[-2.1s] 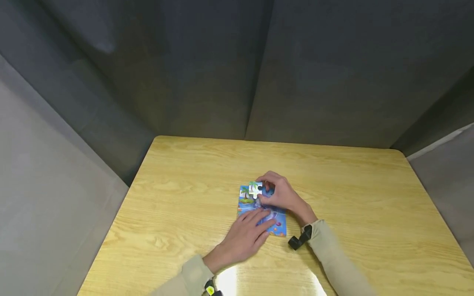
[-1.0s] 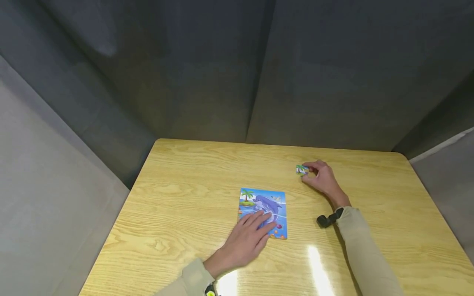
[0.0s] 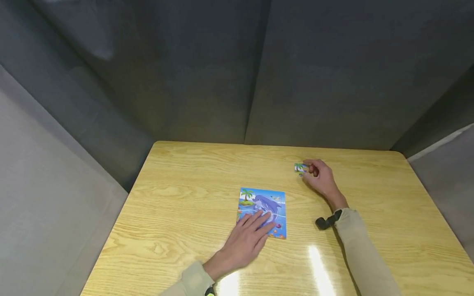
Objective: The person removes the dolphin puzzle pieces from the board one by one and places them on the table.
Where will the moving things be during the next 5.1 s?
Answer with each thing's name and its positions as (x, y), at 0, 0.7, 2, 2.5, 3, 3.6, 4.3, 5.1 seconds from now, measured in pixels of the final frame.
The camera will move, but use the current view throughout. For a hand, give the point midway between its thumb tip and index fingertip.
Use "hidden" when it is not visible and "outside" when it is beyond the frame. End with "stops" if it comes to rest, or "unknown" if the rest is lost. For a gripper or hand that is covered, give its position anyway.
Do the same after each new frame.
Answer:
right hand: (310, 168) (272, 195) (269, 196) (269, 196) (269, 195) (268, 197) (270, 198) (275, 195)

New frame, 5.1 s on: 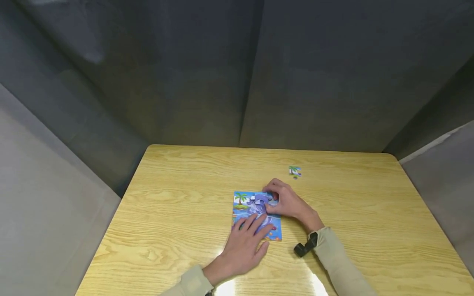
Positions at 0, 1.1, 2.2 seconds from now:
dolphin head puzzle piece: (261, 197) (307, 172) (311, 171)
right hand: (270, 198) (314, 175) (318, 172)

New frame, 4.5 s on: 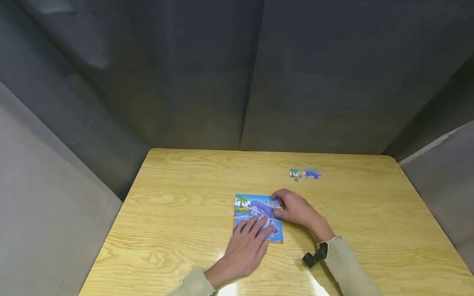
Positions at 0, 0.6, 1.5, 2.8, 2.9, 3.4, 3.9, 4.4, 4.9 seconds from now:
sky corner puzzle piece: (273, 203) (273, 203) (273, 203) (272, 202) (274, 199) (291, 190) (310, 178) (325, 174) (329, 174)
right hand: (278, 203) (276, 204) (276, 202) (279, 202) (281, 200) (298, 189) (317, 180) (331, 175) (333, 176)

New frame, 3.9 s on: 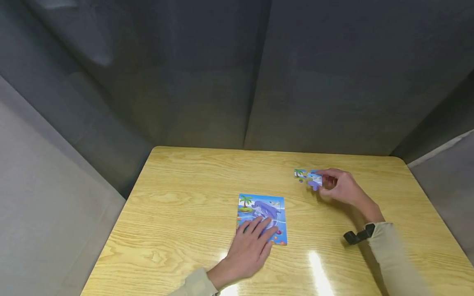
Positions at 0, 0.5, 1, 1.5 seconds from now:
sky corner puzzle piece: (315, 179) (330, 175) stops
right hand: (322, 182) (337, 177) stops

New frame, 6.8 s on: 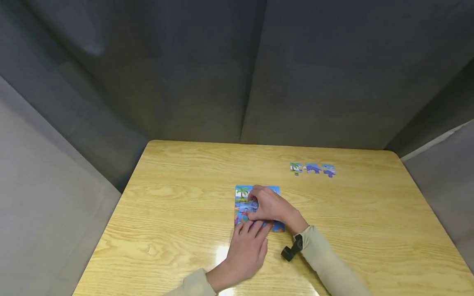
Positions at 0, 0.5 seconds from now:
blue water puzzle piece: (246, 207) (269, 196)
right hand: (255, 205) (275, 194)

